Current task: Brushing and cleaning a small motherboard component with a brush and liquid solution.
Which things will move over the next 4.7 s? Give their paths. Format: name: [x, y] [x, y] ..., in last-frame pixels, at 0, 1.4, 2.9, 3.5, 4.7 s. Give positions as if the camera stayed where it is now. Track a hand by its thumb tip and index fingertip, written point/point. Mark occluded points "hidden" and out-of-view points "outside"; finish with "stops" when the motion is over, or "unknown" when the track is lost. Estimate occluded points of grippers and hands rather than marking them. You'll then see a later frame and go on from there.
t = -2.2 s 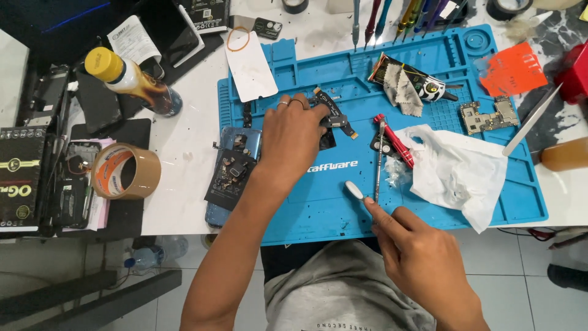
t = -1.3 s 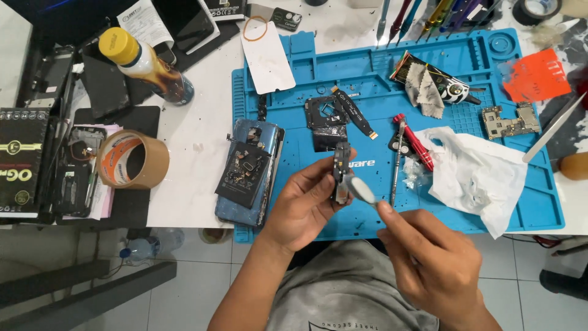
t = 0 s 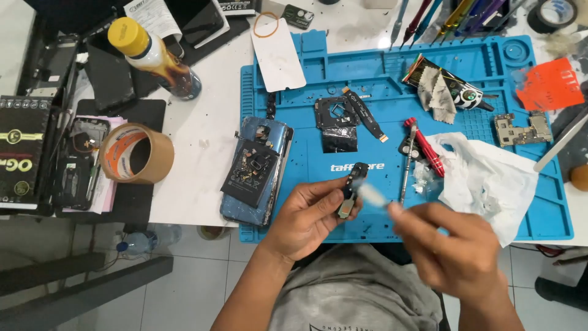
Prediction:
toothbrush with white head: [379, 200] [359, 194] [358, 207] [381, 198] [379, 217]
small black speaker module: [352, 189] [331, 172] [319, 180] [331, 176] [328, 180]
left hand: [339, 195]/[355, 184] [327, 182]/[337, 160] [324, 193]/[327, 175] [327, 183]/[332, 178] [333, 185]/[326, 167]
right hand: [404, 218]/[392, 200] [383, 221]/[380, 198] [383, 235]/[373, 213] [391, 233]/[393, 207] [389, 235]/[388, 218]

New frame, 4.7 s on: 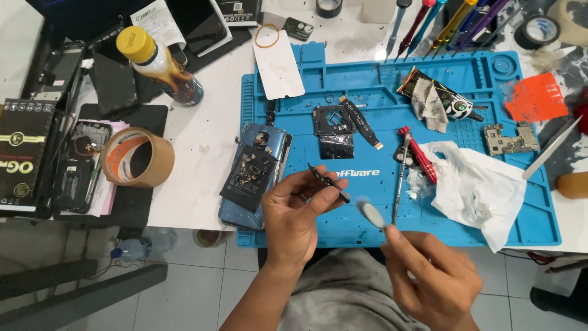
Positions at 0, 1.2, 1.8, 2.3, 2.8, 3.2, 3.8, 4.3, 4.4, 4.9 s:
toothbrush with white head: [378, 221] [400, 221] [374, 223] [366, 212] [346, 248] [345, 240] [401, 192] [393, 195] [395, 196] [400, 191]
small black speaker module: [328, 184] [330, 183] [334, 196] [345, 200] [332, 208] [336, 211] hidden hidden hidden hidden
left hand: [333, 189]/[326, 171] [324, 189]/[333, 169] [333, 199]/[337, 188] [334, 192]/[349, 171] [316, 173]/[354, 175] [315, 177]/[369, 180] [260, 177]/[260, 138] [263, 177]/[244, 136] [267, 180]/[243, 137] [326, 177]/[306, 142]
right hand: [387, 239]/[386, 222] [404, 252]/[412, 224] [391, 253]/[391, 227] [384, 244]/[380, 222] [380, 268]/[363, 250] [389, 248]/[366, 231] [412, 223]/[413, 199] [404, 226]/[406, 202] [405, 226]/[407, 203] [408, 222]/[414, 197]

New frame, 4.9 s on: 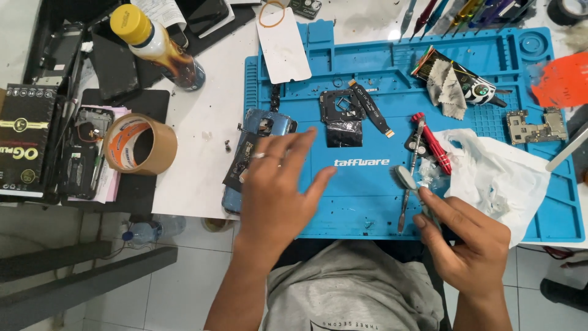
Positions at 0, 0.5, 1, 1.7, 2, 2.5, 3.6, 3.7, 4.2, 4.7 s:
toothbrush with white head: [412, 183] [423, 184] [426, 185] [363, 200] [362, 200] [369, 199] [555, 253] [582, 261] [394, 214] [391, 218]
black motherboard cover with square cutout: [342, 115] [345, 112] [352, 139] [350, 174] [350, 175] [358, 177] [351, 178] stops
squeeze bottle of amber liquid: outside outside outside outside outside outside outside [540, 240] [382, 249] [383, 256]
left hand: [332, 168]/[312, 131] [366, 137]/[336, 112] [347, 145]/[343, 139] [336, 165]/[340, 149] [337, 169]/[340, 153] [344, 169]/[347, 160] [332, 173]/[333, 151] stops
right hand: [419, 216]/[426, 190] [428, 216]/[438, 189] [432, 217]/[442, 191] [396, 229]/[378, 200] [401, 222]/[383, 191] [408, 224]/[388, 193] [583, 221]/outside [544, 260]/[582, 213] [382, 246]/[382, 240] [384, 252]/[379, 244]

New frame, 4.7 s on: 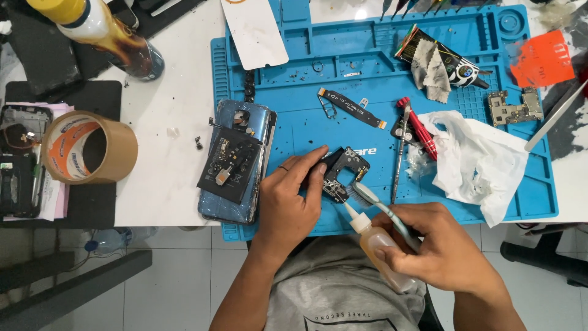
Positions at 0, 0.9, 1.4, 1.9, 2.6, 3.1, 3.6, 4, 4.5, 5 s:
toothbrush with white head: [385, 210] hidden hidden [448, 199] [368, 190] [362, 205] [356, 207] [348, 192] [342, 196] [341, 196]
squeeze bottle of amber liquid: [384, 254] [531, 181] [586, 154] [581, 152] stops

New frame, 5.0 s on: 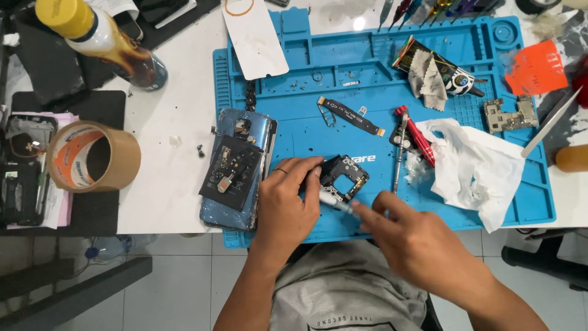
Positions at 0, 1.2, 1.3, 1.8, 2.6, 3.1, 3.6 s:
toothbrush with white head: [339, 204] [360, 178] [353, 192] [379, 184] [369, 175] [351, 193] [369, 199]
right hand: [373, 225]/[359, 200] [380, 219]/[368, 190] [386, 215]/[376, 186] [399, 222]/[388, 191] [390, 212]/[381, 185] [379, 225]/[367, 196] [394, 233]/[380, 204]

